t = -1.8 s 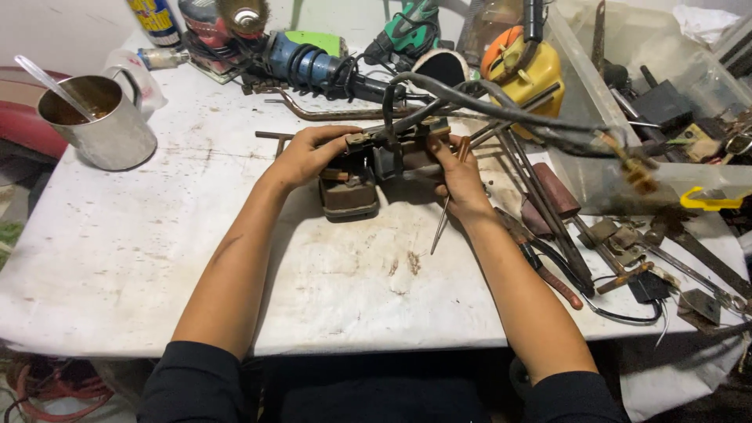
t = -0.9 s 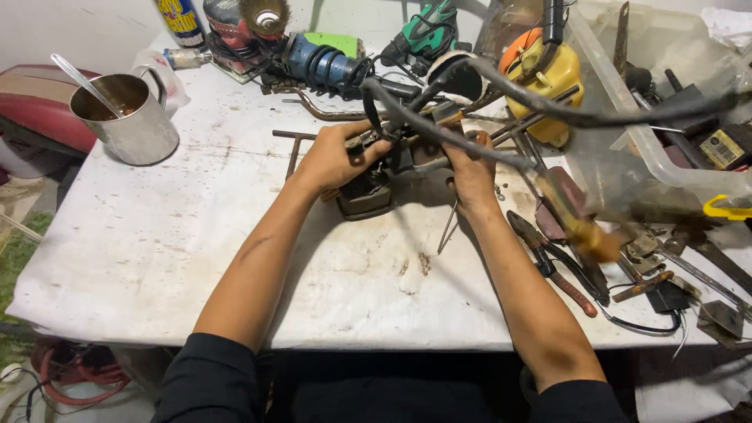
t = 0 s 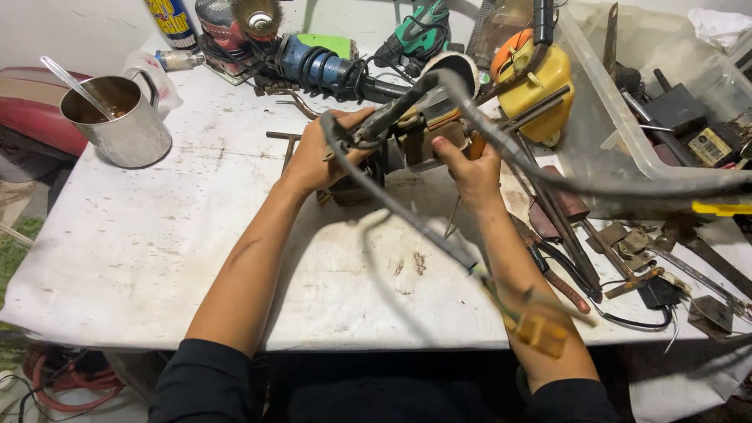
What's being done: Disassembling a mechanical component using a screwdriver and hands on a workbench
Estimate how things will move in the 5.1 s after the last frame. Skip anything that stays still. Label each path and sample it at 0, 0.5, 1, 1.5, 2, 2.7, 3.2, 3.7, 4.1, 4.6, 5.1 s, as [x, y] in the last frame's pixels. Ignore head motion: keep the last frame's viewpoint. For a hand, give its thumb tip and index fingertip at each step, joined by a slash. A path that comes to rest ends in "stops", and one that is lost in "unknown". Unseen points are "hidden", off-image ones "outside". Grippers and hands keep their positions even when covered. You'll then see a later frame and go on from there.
rusty gauge assembly with wiring harness: [385, 153] [385, 160] [381, 163] [382, 174] [391, 184] [384, 191] [378, 182] stops
black cover plate with holes: [394, 115] [396, 117] [390, 117] [398, 122] [400, 134] [398, 153] [392, 143] [408, 108] [404, 116] [386, 95] [286, 106]
orange-handled screwdriver: [465, 179] [471, 167] [469, 200] [477, 171] [486, 172] [499, 173] [483, 177] [496, 175] [493, 176] [495, 178] [506, 183]
left hand: [370, 151]/[371, 111] [361, 151]/[365, 108] [361, 148]/[362, 111] [369, 176]/[367, 108] [382, 178]/[371, 103] [370, 203]/[380, 109] [343, 190]/[359, 98] [341, 95]/[348, 132] [321, 88]/[351, 145] [302, 76]/[330, 116] [221, 94]/[255, 113]
right hand: [434, 135]/[462, 104] [422, 160]/[448, 103] [429, 152]/[446, 135] [432, 172]/[443, 142] [435, 190]/[442, 143] [462, 150]/[466, 148] [460, 136]/[460, 123] [489, 126]/[482, 134] [482, 127]/[481, 136] [488, 124]/[475, 119] [490, 136]/[479, 140]

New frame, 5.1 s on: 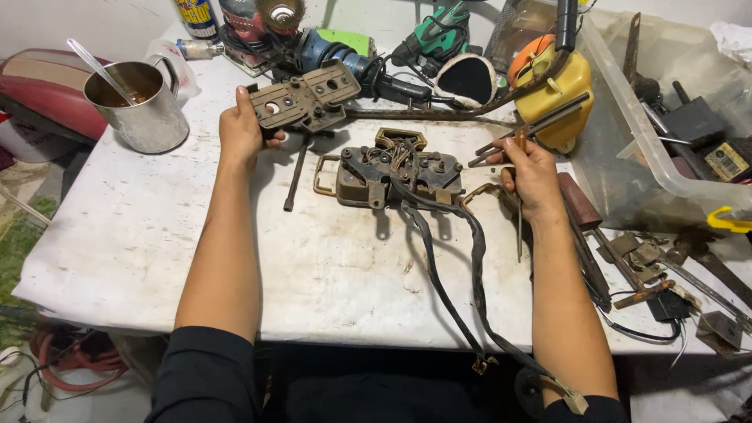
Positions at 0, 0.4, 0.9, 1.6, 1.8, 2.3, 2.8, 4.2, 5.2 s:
rusty gauge assembly with wiring harness: [397, 176] [397, 176] [397, 176] [397, 175] [397, 175] [398, 173] [399, 172] [420, 175] [400, 177]
black cover plate with holes: [304, 100] [307, 73] [285, 49] [299, 86] [295, 111] stops
orange-handled screwdriver: [519, 188] [520, 190] [519, 190] [485, 199] [481, 199] [487, 203] [490, 199] [490, 198] [479, 201]
left hand: [240, 85]/[272, 105] [232, 78]/[269, 93] [258, 77]/[261, 66] [308, 152]/[301, 133] [355, 143]/[347, 140] [354, 159]/[351, 153] [355, 175]/[352, 157] [382, 201]/[391, 152] [370, 190]/[372, 151]
right hand: [506, 140]/[494, 143] [505, 140]/[494, 145] [504, 141]/[493, 147] [444, 186]/[453, 202] [441, 191]/[449, 201] [452, 186]/[455, 194] [453, 186]/[455, 192] [464, 167]/[464, 171] [443, 191]/[447, 177]

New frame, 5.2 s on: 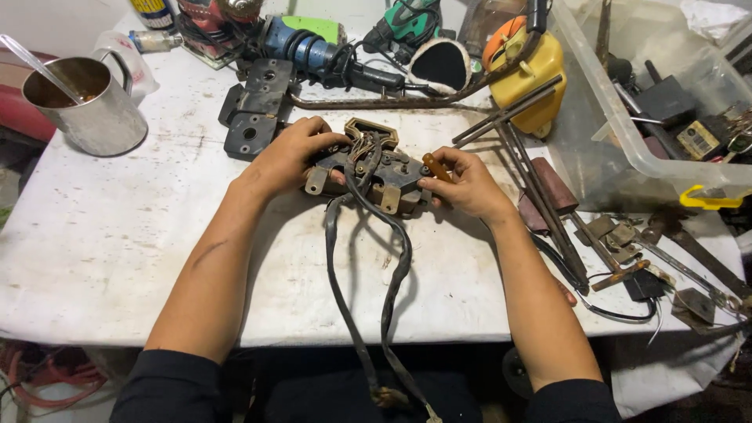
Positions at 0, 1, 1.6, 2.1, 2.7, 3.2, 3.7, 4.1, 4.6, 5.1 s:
rusty gauge assembly with wiring harness: [370, 174] [368, 178] [369, 176] [373, 173] [373, 177] [375, 177] [373, 180] [372, 182] [382, 179] [386, 169]
left hand: [346, 186]/[345, 145] [347, 197]/[346, 151] [349, 191]/[347, 147] [356, 185]/[353, 145] [364, 165]/[360, 144] [369, 166]/[366, 145] [370, 155]/[378, 125] [381, 155]/[378, 135] [389, 185]/[394, 140] [385, 154]/[391, 124]
right hand: [420, 184]/[424, 169] [421, 192]/[416, 180] [423, 196]/[417, 181] [427, 187]/[421, 169] [424, 169]/[427, 158] [424, 157]/[428, 155] [428, 159]/[435, 158] [420, 167]/[428, 166] [428, 163]/[433, 162] [438, 159]/[445, 153]

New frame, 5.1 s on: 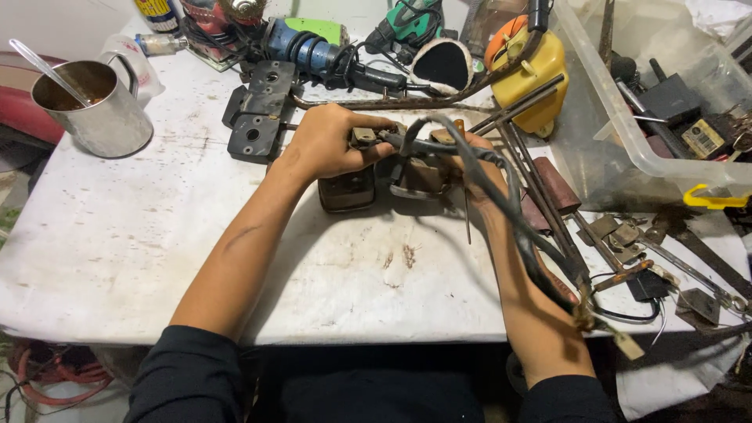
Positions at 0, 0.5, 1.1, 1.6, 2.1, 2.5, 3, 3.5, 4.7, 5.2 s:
rusty gauge assembly with wiring harness: [388, 167] [362, 157] [360, 157] [359, 155] [351, 152] [357, 159] [359, 169] [358, 178] [362, 171] [363, 172]
orange-handled screwdriver: [464, 176] [450, 175] [432, 174] [432, 178] [440, 182] [433, 180] [422, 165] [420, 163] [436, 142] [434, 145]
left hand: [386, 151]/[392, 122] [351, 120]/[355, 89] [349, 120]/[346, 82] [349, 120]/[341, 73] [343, 118]/[338, 73] [353, 129]/[349, 82] [363, 140]/[363, 87] [369, 155]/[363, 76] [323, 164]/[319, 160] [318, 149]/[320, 146]
right hand: [440, 156]/[447, 150] [391, 194]/[408, 148] [409, 180]/[404, 147] [420, 159]/[417, 144] [405, 192]/[407, 157] [393, 185]/[403, 139] [396, 167]/[404, 164] [391, 161]/[391, 129] [424, 141]/[423, 139] [420, 144]/[419, 138]

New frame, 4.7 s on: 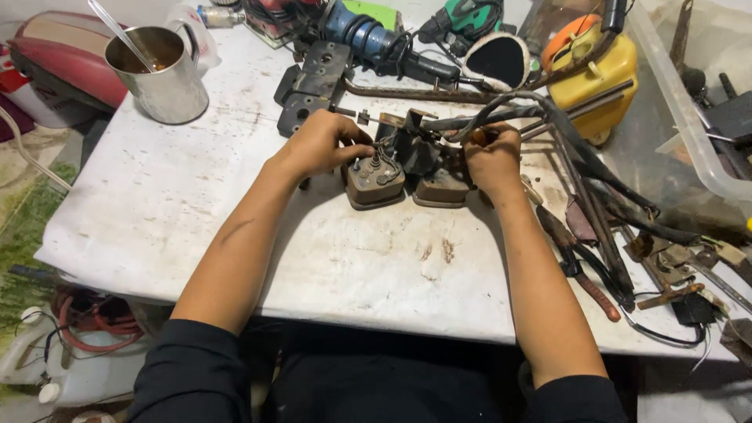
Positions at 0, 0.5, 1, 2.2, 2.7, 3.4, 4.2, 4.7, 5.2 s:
orange-handled screwdriver: [484, 141] [483, 143] [484, 135] [481, 141] [481, 143] [480, 144] [507, 178] [484, 212] [475, 215]
left hand: [373, 151]/[369, 147] [370, 136]/[371, 133] [386, 195]/[377, 176] [385, 167]/[375, 160] [391, 179]/[384, 173] [390, 169]/[378, 164] [375, 205]/[344, 106] [381, 204]/[355, 108] [378, 205]/[351, 107]
right hand: [473, 139]/[472, 136] [468, 141]/[468, 135] [467, 131]/[466, 129] [458, 137]/[459, 133] [455, 142]/[455, 133] [459, 143]/[458, 138] [476, 190]/[484, 149] [442, 226]/[461, 226] [380, 177]/[384, 167]

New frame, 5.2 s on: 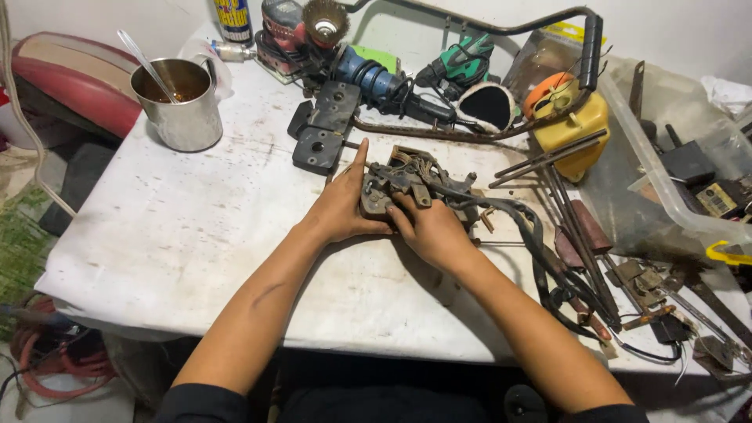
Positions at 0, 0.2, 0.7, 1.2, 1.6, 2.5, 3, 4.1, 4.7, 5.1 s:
left hand: [390, 233]/[367, 141] [387, 230]/[364, 140] [389, 225]/[359, 143] [388, 226]/[354, 141] [389, 227]/[357, 142] [387, 230]/[359, 145] [387, 232]/[362, 151] [384, 227]/[364, 154] [384, 229]/[358, 152] [379, 226]/[353, 152]
right hand: [395, 206]/[396, 196] [390, 207]/[394, 200] [386, 204]/[397, 206] [388, 207]/[389, 196] [389, 205]/[391, 199] [385, 206]/[389, 199] [385, 204]/[387, 198] [381, 197]/[394, 200] [385, 202]/[392, 198] [380, 209]/[388, 206]

